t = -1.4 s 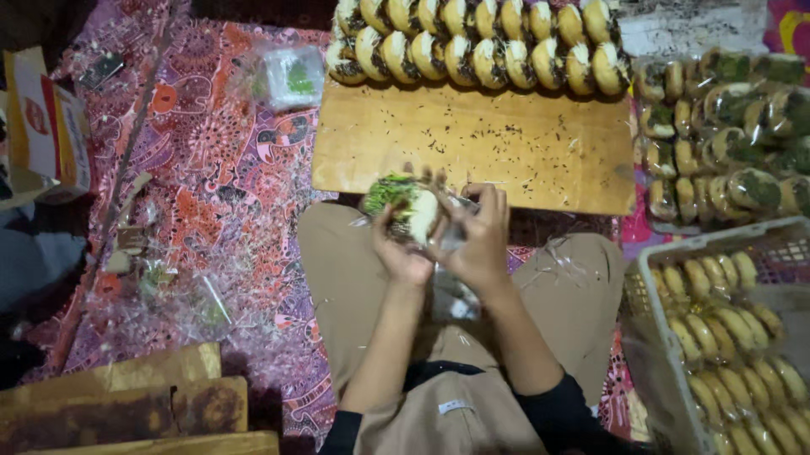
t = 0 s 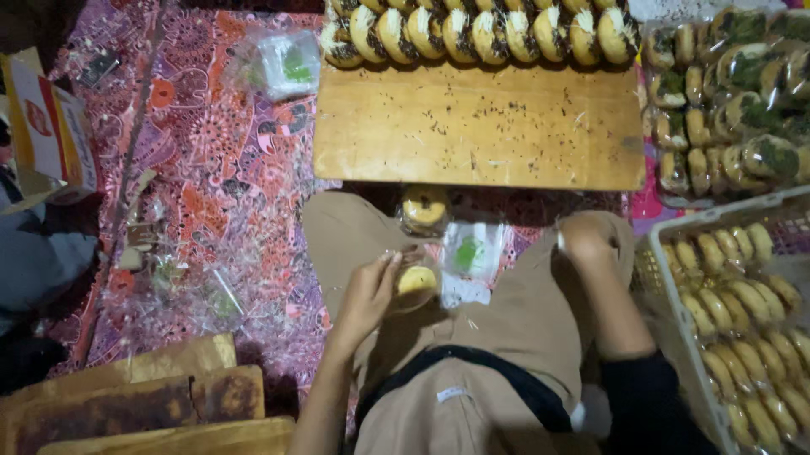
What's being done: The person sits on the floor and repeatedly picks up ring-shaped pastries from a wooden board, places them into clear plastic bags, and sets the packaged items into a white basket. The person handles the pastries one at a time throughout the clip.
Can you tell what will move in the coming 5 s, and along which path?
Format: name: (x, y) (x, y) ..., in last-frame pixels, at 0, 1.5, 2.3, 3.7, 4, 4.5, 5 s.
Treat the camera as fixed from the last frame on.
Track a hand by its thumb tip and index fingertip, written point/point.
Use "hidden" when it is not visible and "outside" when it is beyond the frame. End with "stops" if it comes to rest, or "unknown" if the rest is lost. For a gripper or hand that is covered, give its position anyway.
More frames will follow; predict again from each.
bagged ring pastry with green label: (414, 281) (411, 294) (377, 298) (490, 265) (513, 269) (486, 291) (481, 319)
bagged ring pastry with green label: (424, 207) (424, 207) (424, 207) (424, 207) (434, 214) (454, 306) (457, 321)
left hand: (402, 263)/(407, 264) (384, 242)/(389, 250) (338, 235)/(345, 246) (427, 235)/(421, 223) (432, 237)/(443, 204) (458, 290)/(474, 285) (468, 312)/(483, 277)
right hand: (525, 217)/(527, 200) (426, 249)/(416, 258) (405, 258)/(408, 267) (495, 282)/(499, 257) (522, 275)/(532, 242) (505, 273)/(501, 258) (477, 316)/(509, 269)

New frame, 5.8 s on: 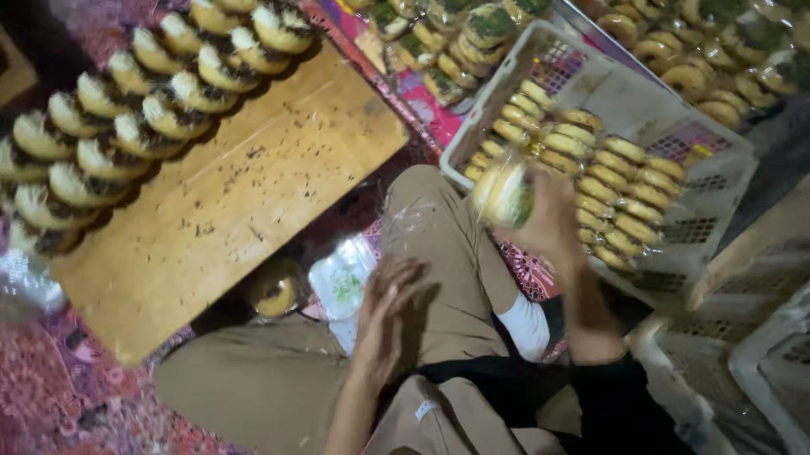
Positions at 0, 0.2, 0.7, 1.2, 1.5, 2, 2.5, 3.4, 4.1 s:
bagged ring pastry with green label: (511, 195) (515, 155) (499, 164) (498, 152) stops
bagged ring pastry with green label: (490, 188) (496, 166) (500, 181) (485, 185) stops
pair of bagged ring pastries: (275, 289) (275, 289) (293, 281) (284, 324) (311, 326) (347, 289) (523, 108) (520, 115) (520, 115)
left hand: (387, 293)/(386, 266) (333, 300)/(292, 274) (306, 301)/(285, 293) (300, 341)/(269, 319) (301, 341)/(308, 290) (298, 260)/(339, 232) (297, 291)/(341, 267) (320, 343)/(309, 336) (321, 340)/(308, 336)
right hand: (488, 230)/(521, 163) (496, 189)/(531, 127) (506, 162)/(509, 132) (416, 310)/(405, 284) (328, 370)/(263, 317) (371, 336)/(307, 246) (506, 134)/(536, 71) (340, 257)/(340, 256) (337, 257)/(337, 255)

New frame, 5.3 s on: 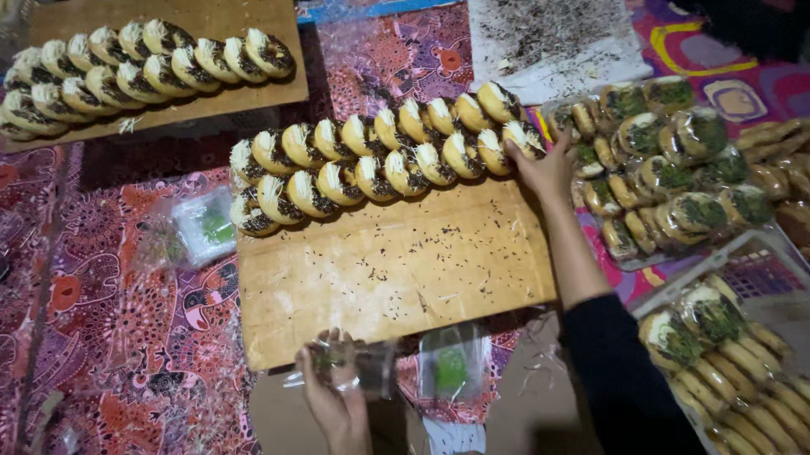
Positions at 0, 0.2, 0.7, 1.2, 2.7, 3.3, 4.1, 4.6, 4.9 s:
ring pastry with chocolate and cheese: (524, 142) (526, 141) (482, 271) (398, 403) outside outside outside outside outside
clear plastic bag with green print: (347, 367) (348, 387) (329, 421) (328, 384) (327, 450) outside outside outside outside
left hand: (305, 355)/(317, 349) (301, 377)/(313, 366) (275, 425)/(289, 404) (285, 401)/(299, 373) outside/(332, 392) outside outside/(321, 454) outside outside
right hand: (506, 152)/(566, 130) (513, 148)/(565, 122) (496, 296)/(527, 232) (407, 423)/(445, 319) outside outside (488, 377)/(479, 360) outside (378, 440)/(370, 454)

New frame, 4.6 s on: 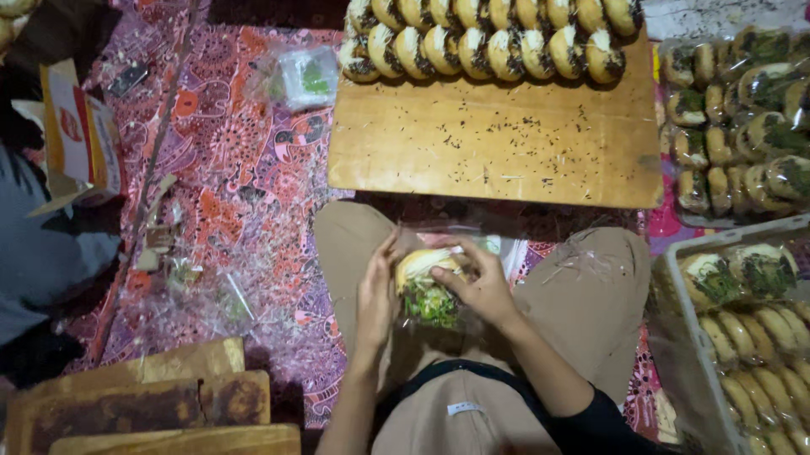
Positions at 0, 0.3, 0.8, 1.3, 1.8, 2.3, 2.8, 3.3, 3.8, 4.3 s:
ring pastry with chocolate and cheese: (429, 287) (418, 302) (400, 276) (404, 256) (439, 231) stops
ring pastry with chocolate and cheese: (604, 57) (604, 57) (604, 57) (604, 57) (604, 57) (604, 57) (604, 57) (616, 143) (567, 164) (425, 238)
clear plastic bag with green print: (429, 286) (419, 298) (401, 271) (406, 258) (439, 233) stops
clear plastic bag with green print: hidden hidden hidden hidden hidden (512, 232) (420, 204) (384, 250) (397, 244) (418, 234)
left hand: (390, 260)/(395, 242) (389, 255)/(392, 261) (362, 239)/(365, 241) (384, 256)/(379, 265) (429, 233)/(425, 224) (533, 259)/(539, 249) (392, 176)/(402, 176) (340, 222)/(348, 221) (368, 231)/(384, 219) (384, 229)/(391, 205)
right hand: (439, 268)/(439, 249) (447, 249)/(434, 262) (433, 232)/(429, 233) (475, 257)/(483, 256) (482, 217)/(487, 194) (522, 263)/(522, 240) (584, 108)/(599, 99) (614, 158)/(670, 112) (541, 177)/(611, 137) (421, 261)/(472, 182)

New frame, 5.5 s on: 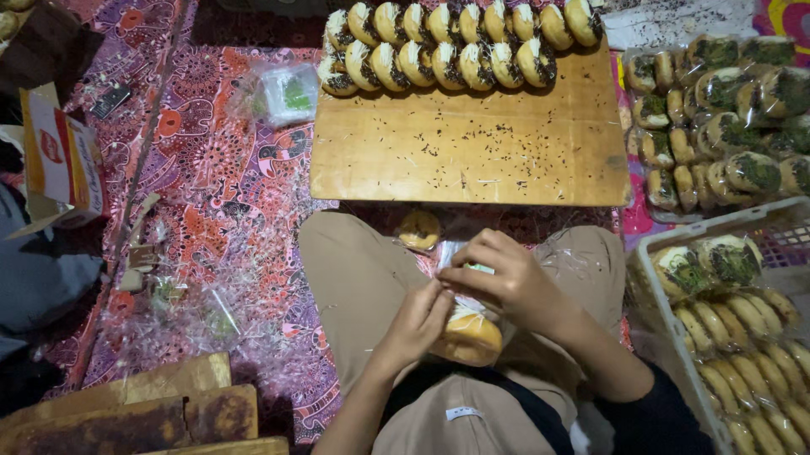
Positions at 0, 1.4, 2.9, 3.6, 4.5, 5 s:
ring pastry with chocolate and cheese: (470, 334) (406, 308) (376, 312) (371, 280) (416, 228) (416, 228)
clear plastic bag with green print: (470, 320) (405, 300) (374, 312) (372, 282) (416, 229) (416, 229)
clear plastic bag with green print: hidden hidden hidden hidden (474, 267) (485, 252)
left hand: (451, 292)/(455, 298) (367, 257)/(376, 264) (341, 268)/(347, 270) (345, 282)/(340, 288) (441, 264)/(431, 248) (509, 285)/(497, 248)
right hand: (453, 291)/(444, 269) (431, 254)/(427, 252) (480, 244)/(465, 256) (404, 280)/(403, 286) (470, 246)/(468, 238) (489, 276)/(500, 246)

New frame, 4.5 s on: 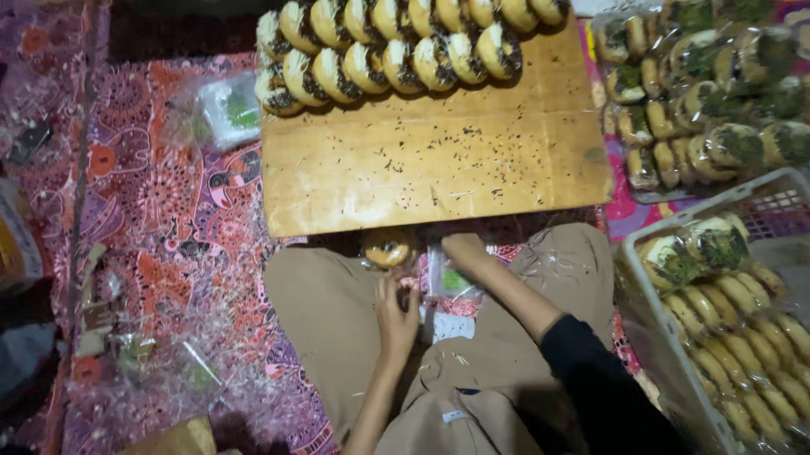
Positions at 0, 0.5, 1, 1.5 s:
ring pastry with chocolate and cheese: (499, 51) (499, 51) (500, 45) (506, 124)
clear plastic bag with green print: (454, 272) (460, 275) (344, 289) (337, 286)
left hand: (417, 286)/(405, 269) (489, 310)/(472, 270) (324, 281)/(324, 273) (323, 283)/(319, 271)
right hand: (448, 251)/(445, 241) (468, 299)/(475, 265) (479, 74)/(527, 55) (506, 156)/(542, 85)

